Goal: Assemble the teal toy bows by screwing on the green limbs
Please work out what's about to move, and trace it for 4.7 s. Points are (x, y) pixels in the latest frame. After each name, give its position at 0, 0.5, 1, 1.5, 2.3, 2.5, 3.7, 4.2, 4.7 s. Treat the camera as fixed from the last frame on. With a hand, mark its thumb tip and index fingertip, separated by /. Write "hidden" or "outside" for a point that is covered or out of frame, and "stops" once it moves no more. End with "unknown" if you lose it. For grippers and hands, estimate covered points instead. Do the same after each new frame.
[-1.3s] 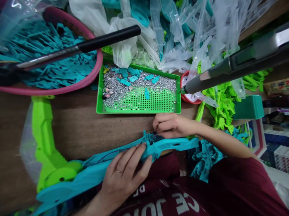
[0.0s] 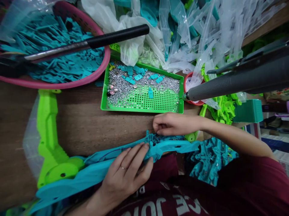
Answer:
teal toy bow with green limbs: (154, 149) (154, 149) (154, 149) (154, 148) (152, 144) (154, 145) (148, 139) (149, 144) (137, 149)
grey electric screwdriver: (242, 75) (242, 75) (242, 75) (242, 75) (242, 75) (242, 75) (153, 48) hidden (182, 202)
left hand: (150, 162)/(152, 160) (150, 162)/(152, 160) (149, 161)/(152, 159) (149, 161)/(151, 158) (150, 156)/(153, 140) (146, 156)/(155, 145) (152, 165)/(157, 149) (149, 165)/(155, 153) (144, 170)/(152, 162)
right hand: (159, 133)/(160, 135) (159, 136)/(160, 137) (159, 135)/(161, 136) (157, 133)/(160, 135) (177, 140)/(180, 138) (206, 108)/(211, 99) (122, 89)/(130, 71) (142, 165)/(143, 119) (130, 176)/(133, 163)

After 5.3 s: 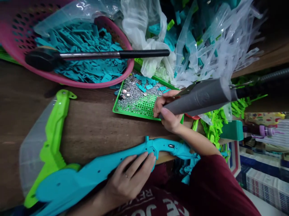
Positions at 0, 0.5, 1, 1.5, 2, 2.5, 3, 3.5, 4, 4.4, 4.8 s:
teal toy bow with green limbs: (150, 148) (152, 149) (154, 151) (152, 151) (150, 157) stops
grey electric screwdriver: (199, 97) (200, 101) (209, 163) outside hidden (263, 116) (265, 102) (216, 86) (243, 94) (219, 88) (216, 86)
small teal cover plate: hidden hidden hidden hidden hidden hidden hidden hidden hidden (162, 140) (166, 152)
left hand: (148, 172)/(156, 161) (147, 171)/(154, 159) (147, 168)/(155, 159) (147, 172)/(154, 162) (149, 182)/(154, 162) (170, 115)/(170, 105) (171, 93)/(169, 91) (173, 145)/(168, 145) (179, 112)/(173, 112) (167, 140)/(160, 141) (168, 150)/(166, 153)

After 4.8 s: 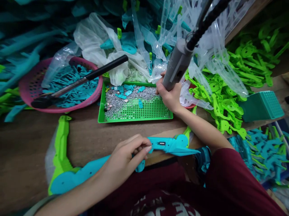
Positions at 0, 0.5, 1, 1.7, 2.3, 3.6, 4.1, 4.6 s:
teal toy bow with green limbs: (139, 156) (137, 153) (137, 152) (137, 149) (135, 149) (140, 153) (144, 152) (143, 155)
grey electric screwdriver: (177, 65) (172, 60) (161, 62) (164, 61) (163, 60) hidden hidden hidden
small teal cover plate: (150, 149) (160, 145) (164, 145) (164, 146) (164, 145) (163, 142) hidden hidden
left hand: (150, 148)/(153, 151) (163, 147)/(162, 151) (161, 145)/(159, 147) (156, 156)/(165, 151) (153, 154)/(163, 151) (157, 166)/(165, 152) (159, 167)/(164, 162) (159, 159)/(165, 151)
right hand: (156, 82)/(161, 78) (153, 81)/(158, 72) (151, 85)/(154, 74) stops

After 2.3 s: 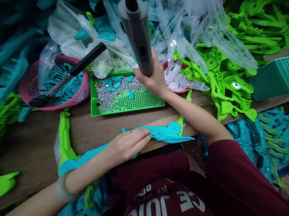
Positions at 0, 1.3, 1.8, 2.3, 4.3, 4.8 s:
teal toy bow with green limbs: (129, 138) (138, 141) (142, 140) (141, 143) (144, 136) (125, 150)
small teal cover plate: (154, 132) (156, 130) hidden hidden hidden (144, 137)
left hand: (141, 141)/(154, 138) (151, 152)/(159, 139) (153, 153)/(159, 148) (153, 146)/(159, 138) (158, 145)/(167, 129) (142, 111)/(145, 105)

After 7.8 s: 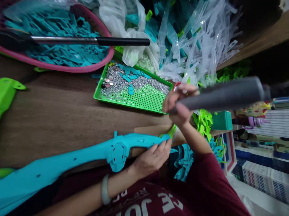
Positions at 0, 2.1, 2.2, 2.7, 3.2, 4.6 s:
teal toy bow with green limbs: (118, 152) (110, 155) (100, 162) (109, 174) (107, 172) (92, 168)
grey electric screwdriver: (221, 97) (210, 92) stops
left hand: (165, 155)/(171, 148) (163, 147)/(164, 146) (162, 156)/(159, 152) (157, 175)/(158, 173) (157, 179)/(154, 167) (156, 167)/(154, 163)

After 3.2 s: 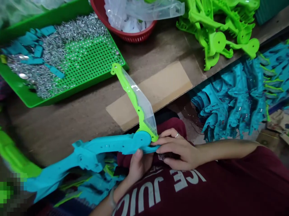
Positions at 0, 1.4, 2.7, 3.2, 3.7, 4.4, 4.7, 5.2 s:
teal toy bow with green limbs: (87, 156) (59, 166) outside outside (51, 151) (0, 156) stops
left hand: (140, 147)/(151, 132) (140, 136)/(146, 129) (113, 136)/(110, 124) (119, 139)/(135, 129) (139, 133)/(144, 125) (103, 96)/(110, 84) (60, 63)/(76, 57) (86, 59)/(93, 55)
right hand: (164, 161)/(157, 154) (151, 132)/(149, 117) unknown

